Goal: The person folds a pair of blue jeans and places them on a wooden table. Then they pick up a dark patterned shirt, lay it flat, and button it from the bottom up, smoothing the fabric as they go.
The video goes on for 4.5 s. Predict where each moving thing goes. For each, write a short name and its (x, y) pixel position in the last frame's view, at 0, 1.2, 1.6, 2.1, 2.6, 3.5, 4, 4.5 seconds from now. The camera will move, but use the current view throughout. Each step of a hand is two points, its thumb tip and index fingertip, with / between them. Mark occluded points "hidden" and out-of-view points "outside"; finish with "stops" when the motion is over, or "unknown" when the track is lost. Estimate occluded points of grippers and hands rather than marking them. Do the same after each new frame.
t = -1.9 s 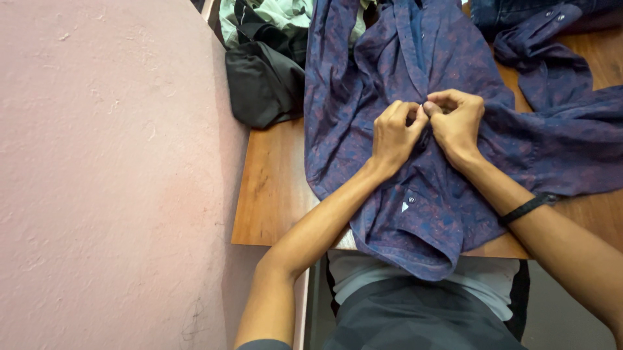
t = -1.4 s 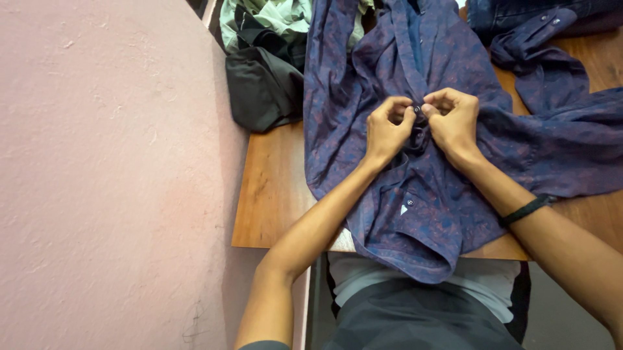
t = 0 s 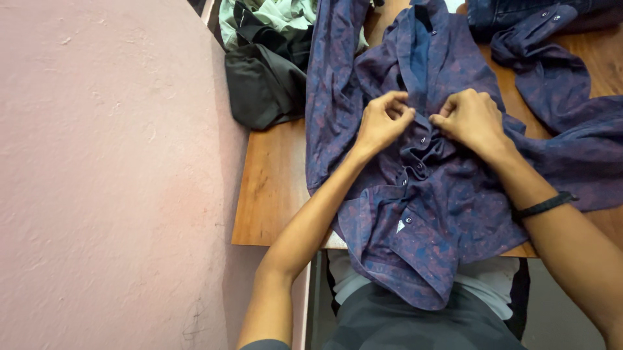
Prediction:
left hand: (410, 106)/(403, 96) (408, 105)/(406, 96) (412, 107)/(410, 99) (412, 109)/(409, 102) (412, 109)/(409, 102) (411, 107)/(410, 102) (419, 110)/(418, 103) (416, 106)/(419, 107)
right hand: (432, 117)/(442, 119) (419, 103)/(425, 99) (421, 105)/(422, 100) (420, 103)/(420, 96) (419, 103)/(421, 98) (420, 104)/(419, 99) (424, 100)/(426, 98) (431, 100)/(431, 98)

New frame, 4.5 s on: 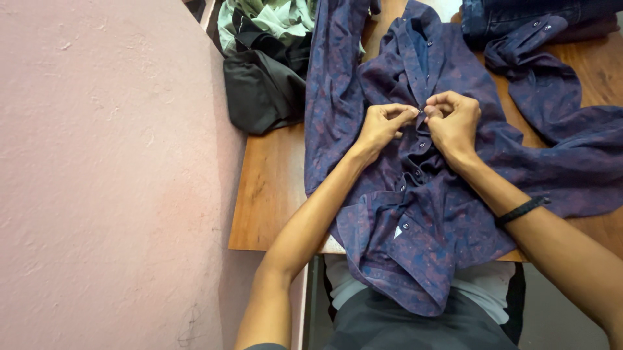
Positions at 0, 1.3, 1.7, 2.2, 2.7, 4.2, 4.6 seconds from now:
left hand: (414, 111)/(417, 112) (399, 98)/(400, 100) (406, 105)/(406, 104) (409, 109)/(403, 91) (412, 107)/(407, 97) (412, 120)/(421, 105) (423, 121)/(426, 112)

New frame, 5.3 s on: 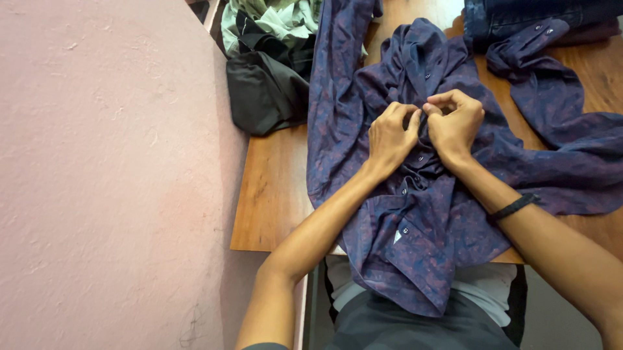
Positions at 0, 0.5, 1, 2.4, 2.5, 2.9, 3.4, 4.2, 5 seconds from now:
left hand: (420, 112)/(415, 111) (416, 112)/(411, 110) (415, 115)/(411, 113) (404, 113)/(405, 113) (404, 109)/(402, 108) (406, 109)/(397, 100) (392, 101)/(385, 84) (399, 105)/(392, 96) (405, 108)/(397, 92)
right hand: (428, 103)/(433, 100) (419, 103)/(427, 101) (424, 105)/(436, 109) (412, 118)/(425, 120) (409, 125)/(418, 123) (411, 159)/(413, 156) (432, 98)/(448, 88) (429, 99)/(439, 83) (431, 101)/(438, 98)

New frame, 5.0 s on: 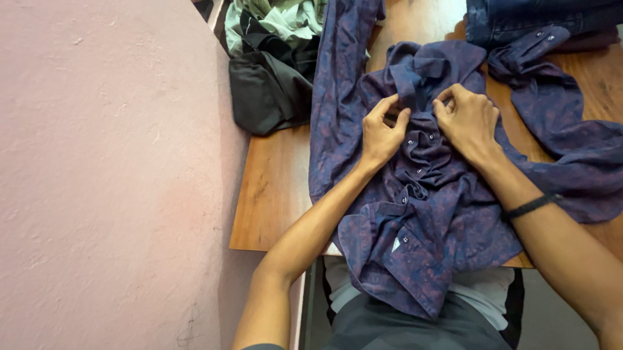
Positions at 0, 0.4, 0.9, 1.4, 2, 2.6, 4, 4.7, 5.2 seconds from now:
left hand: (409, 109)/(401, 93) (409, 111)/(401, 93) (409, 110)/(402, 97) (410, 112)/(407, 102) (409, 112)/(405, 104) (421, 115)/(417, 107) (420, 112)/(416, 108) (421, 118)/(414, 117) (423, 118)/(414, 105)
right hand: (434, 103)/(442, 100) (418, 108)/(425, 107) (418, 110)/(418, 100) (421, 106)/(421, 99) (421, 107)/(419, 100) (429, 102)/(434, 100) (431, 106)/(435, 108) (423, 108)/(429, 104) (426, 100)/(434, 97)

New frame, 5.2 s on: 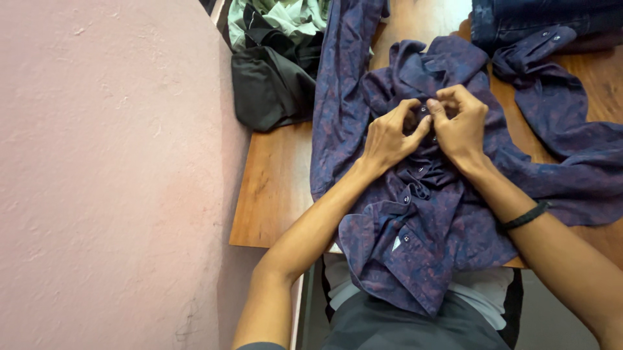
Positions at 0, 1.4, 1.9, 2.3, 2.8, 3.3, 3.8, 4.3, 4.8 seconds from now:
purple patterned button-up shirt: (430, 166) (432, 164) (451, 153) (460, 150) stops
left hand: (427, 117)/(418, 105) (373, 137)/(373, 130) (349, 227)/(343, 175) (341, 213)/(323, 181) (345, 57)/(334, 54) outside/(319, 5) (204, 105)/(202, 114) (351, 201)/(347, 199) (402, 218)/(387, 226)
right hand: (430, 100)/(437, 97) (462, 233)/(455, 194) (526, 190)/(538, 173) (550, 185)/(569, 153) (549, 183)/(568, 154) (552, 182)/(572, 151) (550, 182)/(571, 159) (493, 262)/(491, 212) (474, 255)/(488, 236)

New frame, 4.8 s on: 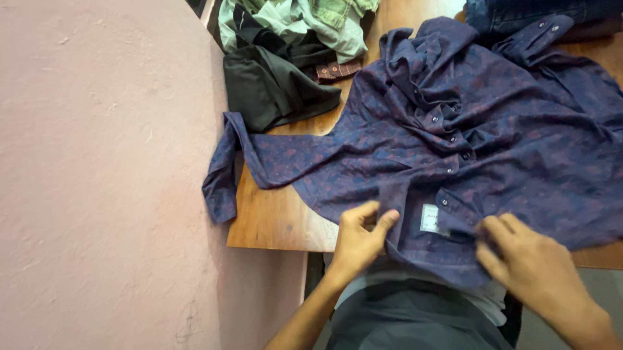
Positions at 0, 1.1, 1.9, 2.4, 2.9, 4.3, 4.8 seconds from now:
left hand: (398, 215)/(383, 223) (362, 213)/(375, 202) (357, 200)/(368, 195) (373, 210)/(376, 212) (420, 266)/(420, 258) (405, 253)/(412, 238) (390, 240)/(360, 229)
right hand: (472, 249)/(485, 229) (475, 219)/(475, 204) (448, 234)/(446, 230) (476, 207)/(470, 191) (479, 210)/(490, 194) (479, 228)/(462, 226) (474, 201)/(467, 197)

